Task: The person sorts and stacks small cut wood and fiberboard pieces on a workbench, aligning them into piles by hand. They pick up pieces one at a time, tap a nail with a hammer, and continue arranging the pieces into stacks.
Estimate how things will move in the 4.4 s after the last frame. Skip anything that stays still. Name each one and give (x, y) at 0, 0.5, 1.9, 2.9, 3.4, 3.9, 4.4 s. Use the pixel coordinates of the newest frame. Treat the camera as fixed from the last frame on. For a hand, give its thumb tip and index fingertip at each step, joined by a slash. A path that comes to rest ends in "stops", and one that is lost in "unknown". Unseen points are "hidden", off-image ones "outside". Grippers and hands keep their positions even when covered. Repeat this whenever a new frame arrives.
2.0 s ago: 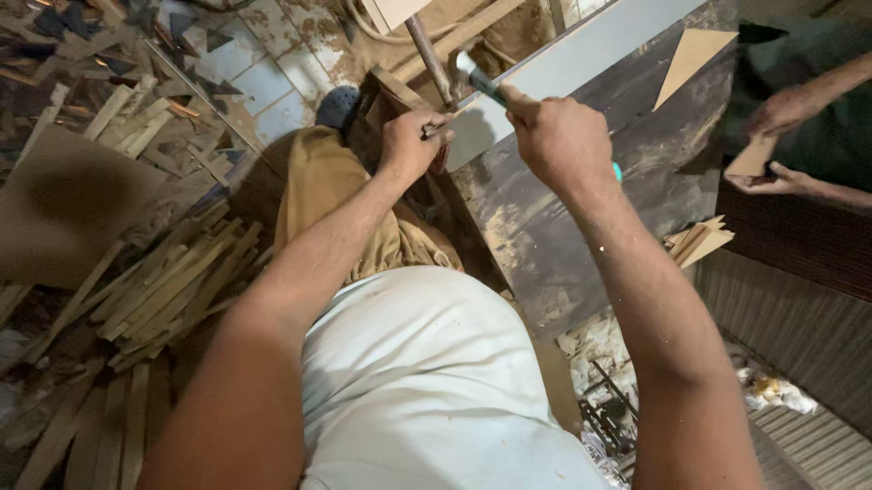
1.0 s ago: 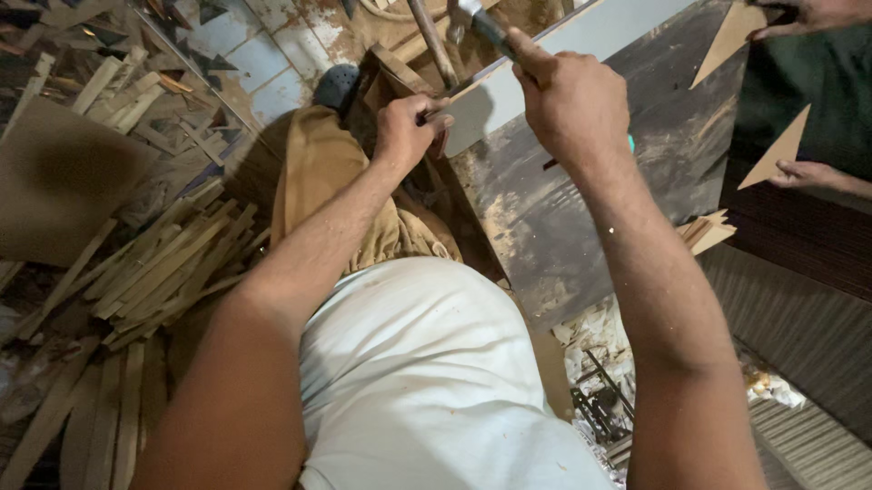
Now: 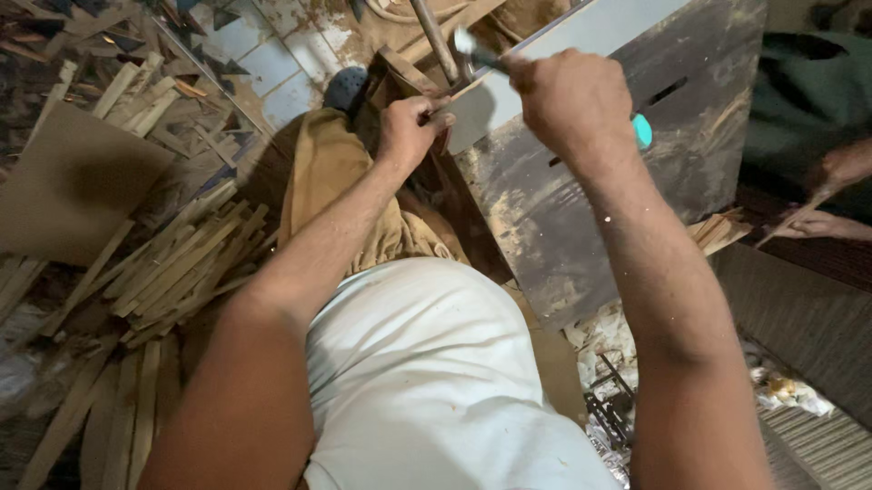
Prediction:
claw hammer with teal handle: (537, 82) (525, 68) (727, 35) (725, 90) (546, 295) (538, 304) (543, 305)
left hand: (451, 113)/(446, 96) (452, 115)/(447, 95) (517, 118)/(538, 15) (521, 122)/(537, 15) outside outside outside
right hand: (516, 77)/(512, 69) (515, 77)/(502, 51) (761, 3)/(750, 1) (762, 53)/(758, 47) (556, 286)/(551, 287) (549, 282)/(568, 288) (567, 266)/(577, 262)

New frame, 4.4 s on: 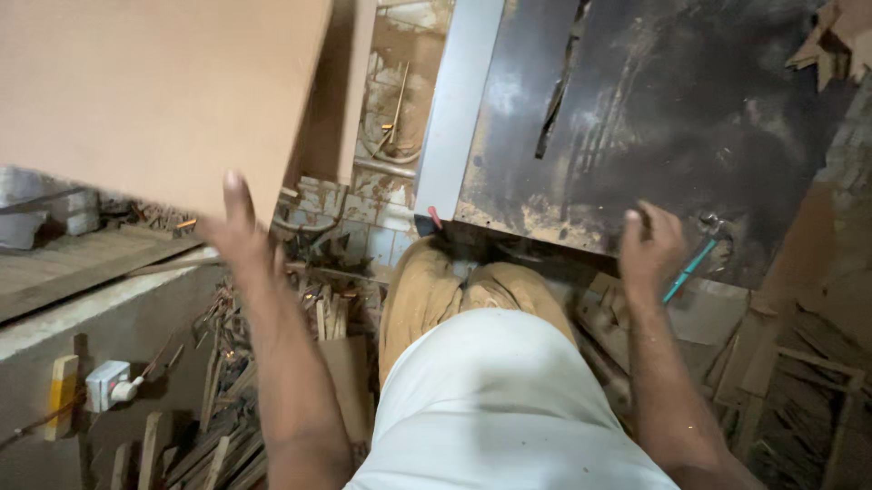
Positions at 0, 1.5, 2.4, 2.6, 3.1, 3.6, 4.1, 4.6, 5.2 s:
brown fiberboard sheet: (150, 95) (557, 226) (579, 220) (575, 206) (679, 213) (627, 235) (555, 241) (552, 239) (612, 201)
left hand: (233, 175)/(209, 175) (438, 257)/(428, 253) (458, 250)/(447, 245) (451, 249)/(437, 237) (500, 263)/(492, 244) (466, 301)/(465, 279) (462, 294)/(464, 273) (474, 293)/(471, 273) (510, 245)/(497, 229)
right hand: (634, 218)/(643, 206) (689, 249)/(709, 253) (704, 194)/(725, 194) (694, 193)/(708, 185) (713, 297)/(691, 273) (656, 307)/(662, 290) (576, 305)/(580, 291) (599, 316)/(653, 308) (735, 299)/(742, 288)

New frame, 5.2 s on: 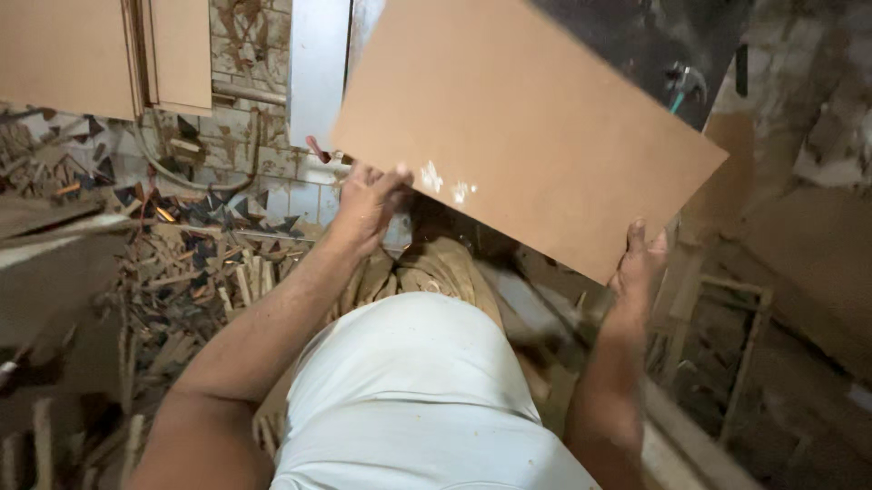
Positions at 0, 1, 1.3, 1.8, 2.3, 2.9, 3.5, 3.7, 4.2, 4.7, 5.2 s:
brown fiberboard sheet: (511, 122) (495, 115) (502, 89) outside outside (821, 97) (466, 100) (462, 99) (489, 22) outside (814, 133)
fiberboard strip with white marks: hidden hidden hidden hidden hidden (595, 58) (622, 52) stops
plain fiberboard strip: hidden hidden hidden hidden hidden hidden hidden hidden hidden outside (639, 51)
left hand: (400, 176)/(387, 160) (386, 152)/(388, 123) (386, 129)/(388, 100) (407, 30)/outside unknown
right hand: (638, 221)/(646, 210) (608, 162)/(619, 143) (603, 149)/(619, 123) (647, 48)/(677, 20) outside outside (537, 152)/(551, 127) (530, 154)/(542, 129) (550, 73)/(570, 44) outside (797, 208)/(839, 190)

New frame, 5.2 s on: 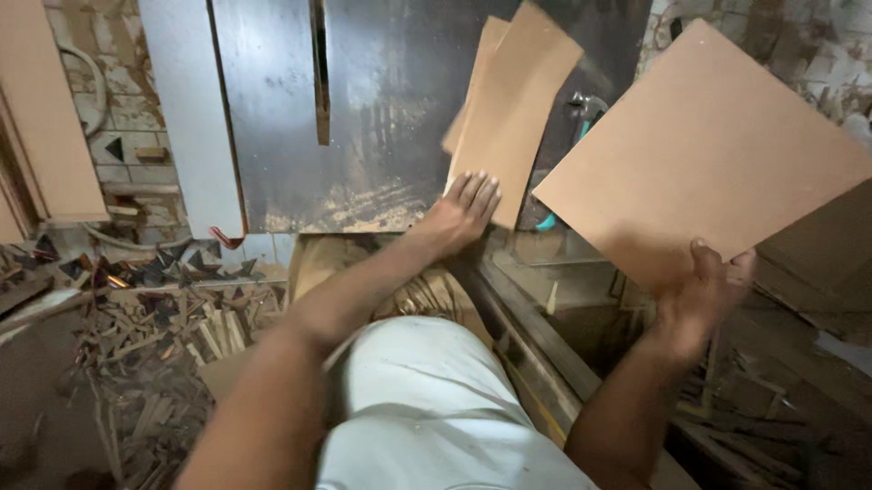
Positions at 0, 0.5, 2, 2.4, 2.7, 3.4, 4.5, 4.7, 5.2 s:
brown fiberboard sheet: (702, 163) (414, 166) outside outside stops
fiberboard strip with white marks: (477, 84) (477, 84) (477, 84) (477, 84) (477, 84) (457, 225) hidden hidden hidden
plain fiberboard strip: (514, 112) (521, 84) (521, 84) (521, 84) (521, 84) (423, 133) hidden hidden hidden
plain fiberboard strip: hidden hidden hidden (178, 157) (435, 182) (437, 172) (349, 165) (334, 161) (340, 154)
left hand: (472, 213)/(496, 185) (352, 265)/(317, 205) unknown
right hand: (692, 243)/(732, 218) (458, 214)/(468, 183) outside (502, 22)/(536, 19) (515, 145)/(515, 133) (479, 141)/(494, 106) (406, 180)/(408, 166) (391, 174)/(394, 159) (389, 167)/(398, 154)

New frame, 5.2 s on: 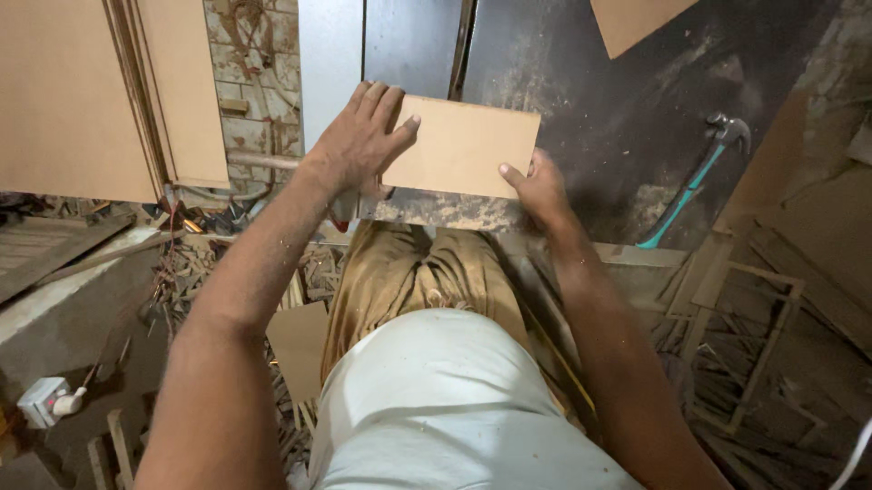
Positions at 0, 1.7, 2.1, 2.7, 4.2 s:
stack of fiberboard squares: hidden outside outside (458, 189) (449, 147)
stack of fiberboard squares: hidden (547, 125) (603, 168) stops
left hand: (381, 194)/(412, 118) outside outside (433, 198)/(420, 167) (394, 172)/(420, 140)
right hand: (500, 164)/(508, 150) (560, 144)/(570, 129) (620, 171)/(663, 160) (482, 196)/(492, 178) (496, 174)/(471, 154)

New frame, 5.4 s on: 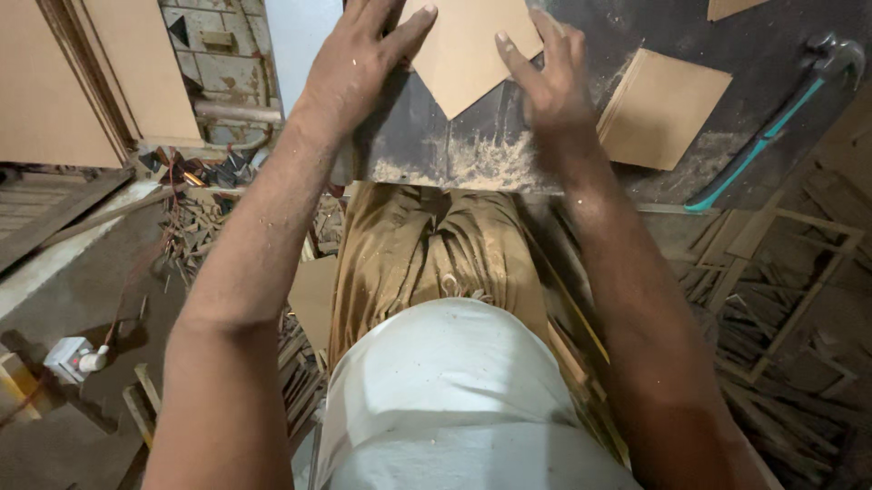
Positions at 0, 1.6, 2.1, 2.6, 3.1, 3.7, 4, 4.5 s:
stack of fiberboard squares: (466, 44) outside hidden hidden hidden hidden hidden hidden
stack of fiberboard squares: (661, 109) (661, 109) (661, 109) (661, 109) (638, 101) (566, 138) (498, 124) (467, 100)
right hand: (538, 80)/(502, 38) outside unknown

